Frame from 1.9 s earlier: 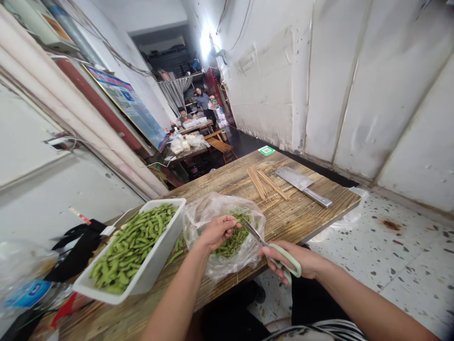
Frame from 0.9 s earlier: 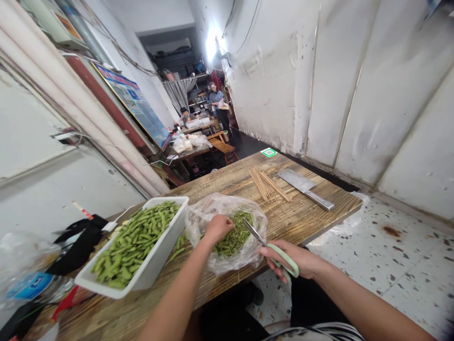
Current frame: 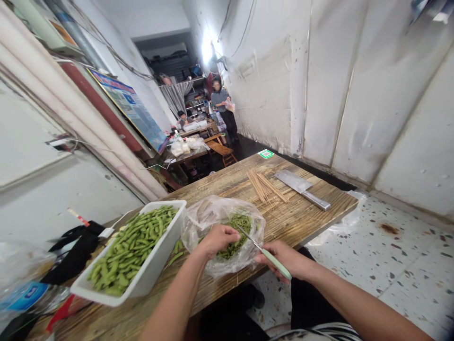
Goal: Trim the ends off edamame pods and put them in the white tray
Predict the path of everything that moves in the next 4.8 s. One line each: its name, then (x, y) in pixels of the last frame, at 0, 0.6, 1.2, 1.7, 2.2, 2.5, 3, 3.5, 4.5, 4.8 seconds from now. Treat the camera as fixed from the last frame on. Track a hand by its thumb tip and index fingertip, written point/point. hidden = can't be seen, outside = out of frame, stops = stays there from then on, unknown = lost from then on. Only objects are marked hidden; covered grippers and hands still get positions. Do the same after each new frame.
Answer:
handful of edamame pods: (236, 236) (235, 232) (218, 232) (228, 234) (230, 238) (230, 234) (235, 232) (234, 237) hidden hidden
left hand: (243, 234)/(237, 237) (238, 226)/(232, 229) (222, 233)/(222, 232) (233, 233)/(232, 238) (239, 238)/(236, 242) (237, 235)/(233, 239) (239, 229)/(235, 232) (241, 233)/(235, 236) (142, 217)/(135, 215) (214, 248)/(216, 246)
right hand: (253, 259)/(266, 263) (257, 250)/(267, 267) (258, 252)/(268, 263) (258, 259)/(268, 266) (253, 266)/(266, 269) (256, 259)/(267, 265) (257, 252)/(262, 270) (252, 256)/(262, 265) (251, 261)/(261, 268) (252, 263)/(259, 269)

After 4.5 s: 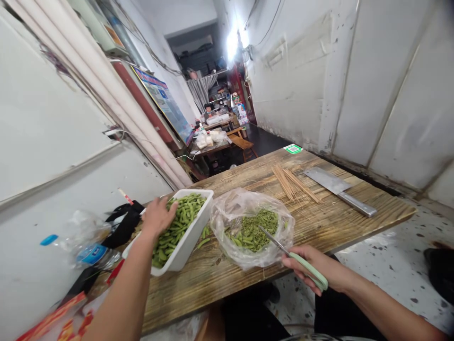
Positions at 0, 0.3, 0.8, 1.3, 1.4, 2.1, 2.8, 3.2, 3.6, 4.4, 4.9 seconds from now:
handful of edamame pods: hidden hidden (251, 227) (257, 227) (256, 226) (255, 226) (259, 237) (261, 239) (239, 230) (250, 225) (259, 232)
left hand: (177, 202)/(171, 199) (242, 240)/(244, 238) (257, 229)/(256, 228) (262, 231)/(260, 229) (261, 229)/(258, 228) (261, 228)/(256, 228) (266, 238)/(263, 239) (269, 242)/(265, 242) (242, 226)/(241, 227) (250, 229)/(250, 231) (265, 233)/(261, 240)
right hand: (283, 260)/(292, 269) (284, 262)/(290, 270) (288, 263)/(299, 274) (282, 262)/(293, 269) (283, 261)/(292, 268) (286, 270)/(284, 270) (284, 270)/(291, 273) (284, 270)/(290, 273) (286, 262)/(295, 268) stops

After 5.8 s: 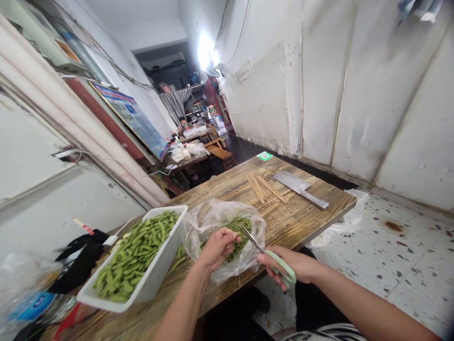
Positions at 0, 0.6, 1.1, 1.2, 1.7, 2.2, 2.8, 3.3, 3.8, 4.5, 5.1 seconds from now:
handful of edamame pods: (236, 238) (239, 237) (219, 235) (220, 244) (222, 238) (224, 238) (227, 232) (231, 234) (233, 238) hidden hidden
left hand: (238, 232)/(232, 238) (242, 233)/(236, 238) (222, 236)/(221, 241) (223, 250)/(224, 247) (232, 240)/(228, 246) (234, 239)/(235, 241) (234, 230)/(232, 234) (238, 235)/(239, 232) (241, 236)/(236, 249) (114, 233)/(117, 230) (213, 248)/(215, 253)
right hand: (258, 256)/(267, 268) (252, 256)/(262, 266) (258, 256)/(269, 265) (257, 258)/(268, 266) (255, 262)/(264, 270) (255, 265)/(262, 267) (253, 261)/(264, 267) (255, 260)/(261, 264) (254, 270)/(263, 268) (252, 263)/(259, 267) (253, 266)/(259, 268)

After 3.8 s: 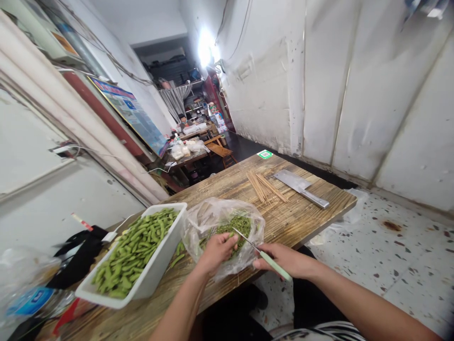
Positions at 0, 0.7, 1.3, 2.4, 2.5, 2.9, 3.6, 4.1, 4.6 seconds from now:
handful of edamame pods: hidden hidden hidden (226, 242) (227, 242) (227, 244) (233, 242) stops
left hand: (240, 235)/(235, 247) (111, 230)/(115, 228) (212, 246)/(213, 251) (236, 241)/(234, 245) (237, 243)/(235, 247) (232, 239)/(227, 240) (236, 244)/(233, 239) stops
right hand: (253, 269)/(261, 266) (251, 262)/(258, 265) (251, 264)/(257, 266) (252, 271)/(259, 272) (252, 272)/(262, 274) (256, 257)/(267, 267) (252, 257)/(263, 268) (252, 261)/(263, 267) (252, 257)/(264, 266)

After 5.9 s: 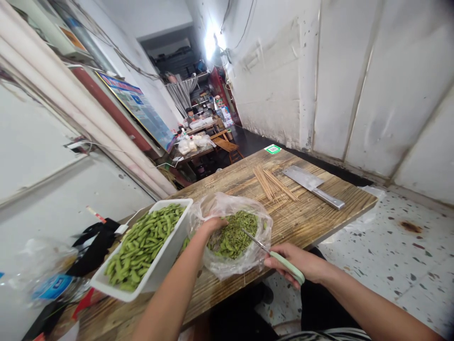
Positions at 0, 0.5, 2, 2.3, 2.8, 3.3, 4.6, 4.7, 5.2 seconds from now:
handful of edamame pods: (226, 217) (231, 230) (240, 234) (238, 234) (221, 237) (224, 247) (228, 240) stops
left hand: (228, 223)/(224, 224) (237, 231)/(239, 234) (247, 231)/(241, 235) (245, 231)/(241, 232) (230, 238)/(223, 239) (228, 252)/(234, 247) (237, 239)/(238, 233) (237, 238)/(238, 232) (240, 237)/(241, 230)
right hand: (264, 265)/(275, 268) (262, 258)/(272, 265) (261, 260)/(274, 275) (260, 260)/(270, 267) (263, 259)/(275, 268) (263, 263)/(275, 273) (258, 265)/(267, 272) (258, 265)/(267, 272) (254, 263)/(265, 271)

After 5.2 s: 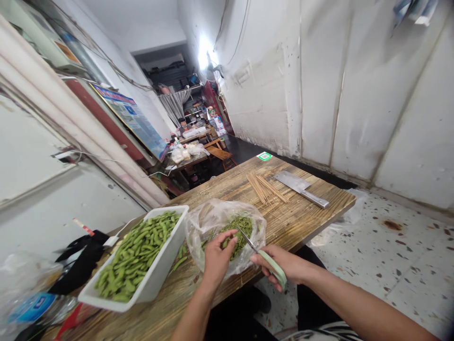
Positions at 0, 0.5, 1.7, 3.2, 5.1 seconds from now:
left hand: (236, 238)/(237, 232) (232, 230)/(230, 227) (218, 247)/(219, 250) (236, 234)/(236, 232) (226, 231)/(227, 244)
right hand: (250, 258)/(260, 267) (251, 256)/(261, 264) (254, 262)/(258, 266) (251, 264)/(253, 264) (260, 275)/(271, 278)

